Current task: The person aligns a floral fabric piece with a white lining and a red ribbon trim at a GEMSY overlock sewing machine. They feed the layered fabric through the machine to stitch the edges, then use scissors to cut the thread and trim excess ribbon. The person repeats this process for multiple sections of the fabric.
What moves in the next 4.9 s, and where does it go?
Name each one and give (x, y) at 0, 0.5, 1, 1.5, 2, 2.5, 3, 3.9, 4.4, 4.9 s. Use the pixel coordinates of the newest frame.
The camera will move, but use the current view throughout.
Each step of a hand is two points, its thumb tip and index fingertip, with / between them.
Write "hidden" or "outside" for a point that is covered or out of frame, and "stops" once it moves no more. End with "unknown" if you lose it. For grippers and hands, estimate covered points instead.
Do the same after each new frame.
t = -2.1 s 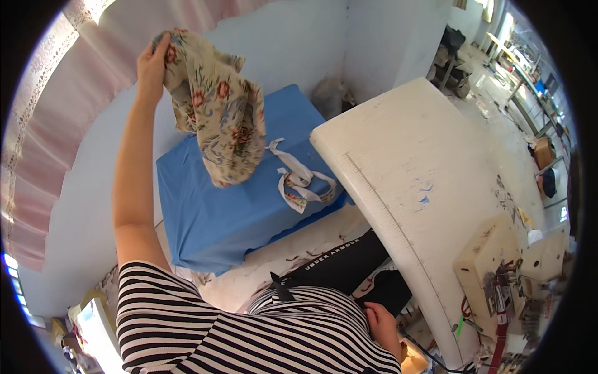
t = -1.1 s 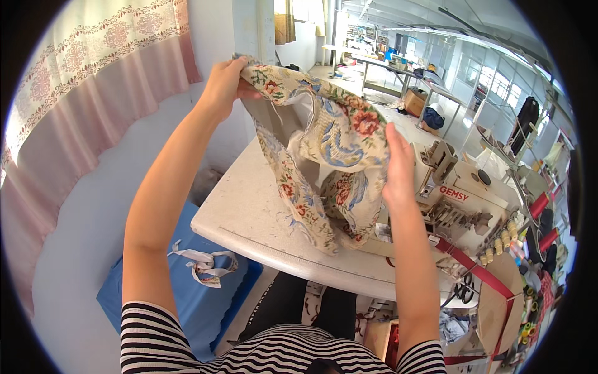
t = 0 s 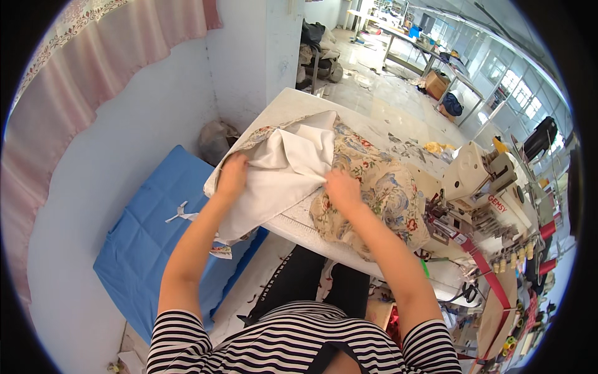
floral fabric piece with white lining: (322, 182) (308, 166) (318, 181) (326, 185) (363, 221) (366, 238) (376, 239) (367, 232) (383, 244) (386, 247)
red ribbon trim: (486, 269) (486, 269) (486, 269) (486, 269) (486, 269) (486, 269) (492, 287) (488, 292) stops
left hand: (247, 164)/(243, 155) (270, 95)/(279, 99) (298, 136)/(296, 115) (276, 109)/(284, 111) (411, 169)/(415, 170) (404, 214)/(413, 206) (401, 217)/(414, 210) (403, 212)/(412, 211) (410, 220)/(417, 218) (414, 219)/(420, 217)
right hand: (322, 183)/(330, 179) (380, 150)/(384, 143) (364, 156)/(367, 152) (338, 218)/(340, 215) (384, 258)/(387, 236) (403, 236)/(397, 235) (499, 305)/(505, 296) (395, 238)/(385, 242) (423, 253)/(409, 254) (426, 252)/(413, 251)

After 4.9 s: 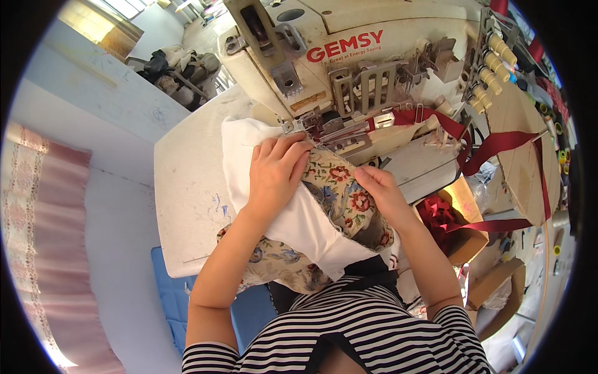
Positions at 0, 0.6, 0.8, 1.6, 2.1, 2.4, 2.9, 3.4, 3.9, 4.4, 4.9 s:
floral fabric piece with white lining: (299, 213) (298, 209) (294, 206) (256, 194) (264, 193) (283, 211) (280, 207) (266, 190) (267, 192) (265, 189) (263, 187)
green-handled awl: (378, 187) (378, 187) (378, 187) (378, 187) (378, 187) (378, 187) (378, 187) (375, 180) (376, 185) (377, 191) (355, 180)
left hand: (305, 155)/(308, 148) (301, 151)/(303, 143) (296, 145)/(299, 138) (172, 183)/(173, 154) (302, 172)/(310, 162) (299, 163)/(305, 157) (307, 169)/(309, 160) (323, 237)/(327, 221) (343, 222)/(348, 209) (336, 225)/(341, 216) (337, 222)/(342, 215)
right hand: (357, 170)/(345, 178) (352, 169)/(341, 180) (344, 172)/(337, 183) (322, 221)/(309, 218) (328, 201)/(322, 202) (345, 202)/(331, 201) (338, 198)/(328, 200) (373, 183)/(376, 172) (316, 239)/(311, 223) (377, 196)/(372, 170) (356, 181)/(351, 159)

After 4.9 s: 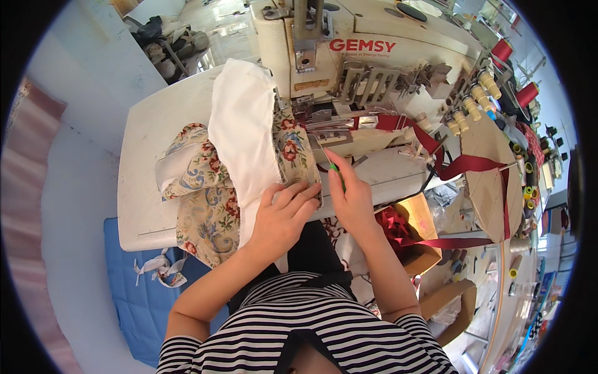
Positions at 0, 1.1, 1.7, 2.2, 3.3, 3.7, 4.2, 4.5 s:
green-handled awl: (335, 168) (330, 168) (326, 166) (319, 162) (346, 198) (356, 212) (323, 163) (321, 160)
left hand: (306, 210)/(312, 203) (312, 205)/(319, 195) (303, 189)/(310, 179) (303, 187)/(309, 179) (316, 219)/(318, 209) (290, 219)/(301, 198) (295, 212)/(307, 188) (301, 214)/(311, 191)
right hand: (331, 173)/(329, 152) (328, 174)/(327, 155) (322, 169)/(321, 146) (316, 167)/(318, 143) (244, 240)/(239, 228) (351, 220)/(345, 203) (321, 170)/(320, 147) (320, 168)/(318, 146)

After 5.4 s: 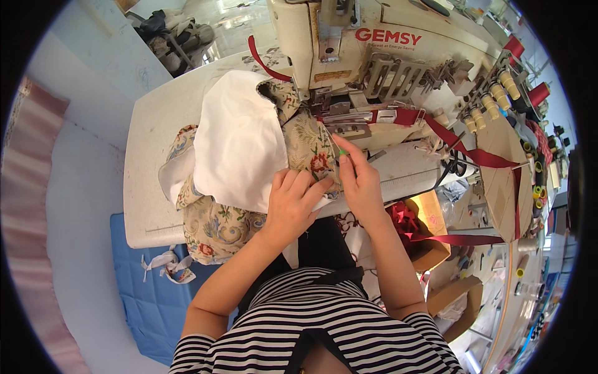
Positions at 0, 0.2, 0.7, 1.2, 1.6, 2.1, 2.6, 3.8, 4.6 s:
green-handled awl: (343, 153) (347, 163) (338, 154) (338, 148) (347, 156) (385, 180) (435, 183) hidden (343, 165)
left hand: (318, 201)/(331, 181) (317, 201)/(330, 181) (318, 200)/(328, 179) (317, 198)/(328, 179) (318, 190)/(330, 173) (312, 176)/(324, 161) (306, 176)/(316, 162) (319, 197)/(317, 189) (301, 135)/(303, 129)
right hand: (341, 159)/(336, 141) (342, 165)/(340, 143) (331, 154)/(330, 136) (336, 150)/(335, 136) (341, 153)/(337, 138) (378, 177)/(375, 165) (424, 179)/(427, 169) (346, 160)/(336, 173) (324, 161)/(319, 168)

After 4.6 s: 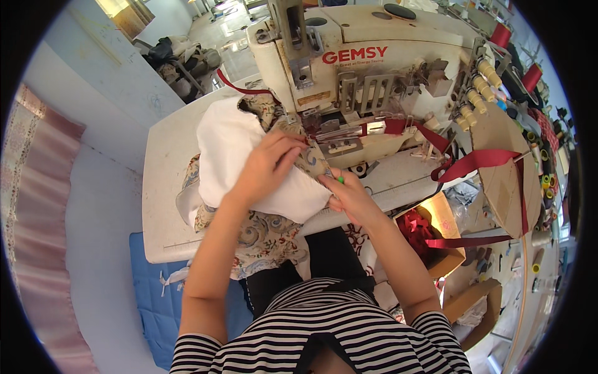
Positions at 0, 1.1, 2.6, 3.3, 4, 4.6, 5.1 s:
floral fabric piece with white lining: (248, 182) (240, 158) (250, 176) (257, 171) (247, 173) (242, 172) (239, 168)
green-handled awl: (340, 179) (347, 225) (364, 186) stops
left hand: (298, 154)/(300, 148) (222, 215)/(227, 195) (304, 175)/(304, 164) (273, 157)/(278, 148) (285, 153)/(290, 141) (255, 150)/(264, 142) (272, 196)/(285, 185)
right hand: (322, 176)/(318, 183) (330, 224)/(336, 207) (320, 190)/(313, 189) (319, 173)/(310, 178) (315, 177)/(304, 183) (310, 172)/(302, 176) (313, 198)/(299, 195)

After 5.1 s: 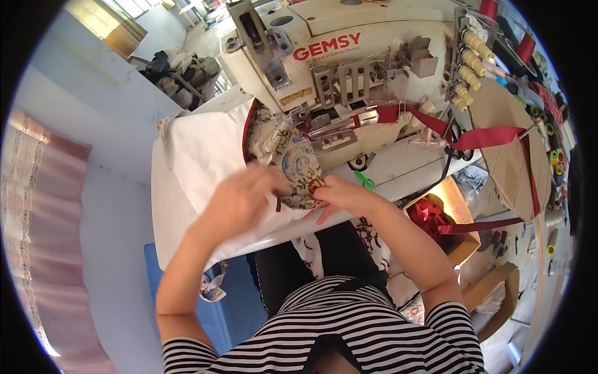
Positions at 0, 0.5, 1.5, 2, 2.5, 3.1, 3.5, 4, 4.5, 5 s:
floral fabric piece with white lining: (238, 173) (235, 182) (261, 206) (258, 201) (257, 210) (226, 183) stops
red ribbon trim: (472, 138) (472, 138) (472, 138) (472, 138) (472, 138) (472, 138) (476, 118) (491, 123) (488, 141) (485, 141)
left hand: (269, 198)/(280, 185) (250, 191)/(247, 183) (282, 156)/(283, 144) (267, 166)/(276, 157) (326, 299)/(341, 274) (218, 244)/(221, 233) (212, 257)/(227, 251) (258, 246)/(281, 240) (273, 250)/(292, 246) (271, 248)/(289, 241)
right hand: (313, 195)/(299, 194) (314, 197)/(294, 194) (320, 205)/(309, 209) (314, 188)/(313, 187) (327, 224)/(313, 223) (398, 187)/(395, 166) (499, 122)/(499, 118) (427, 123)/(442, 98) (415, 112)/(418, 107) (421, 121)/(426, 115)

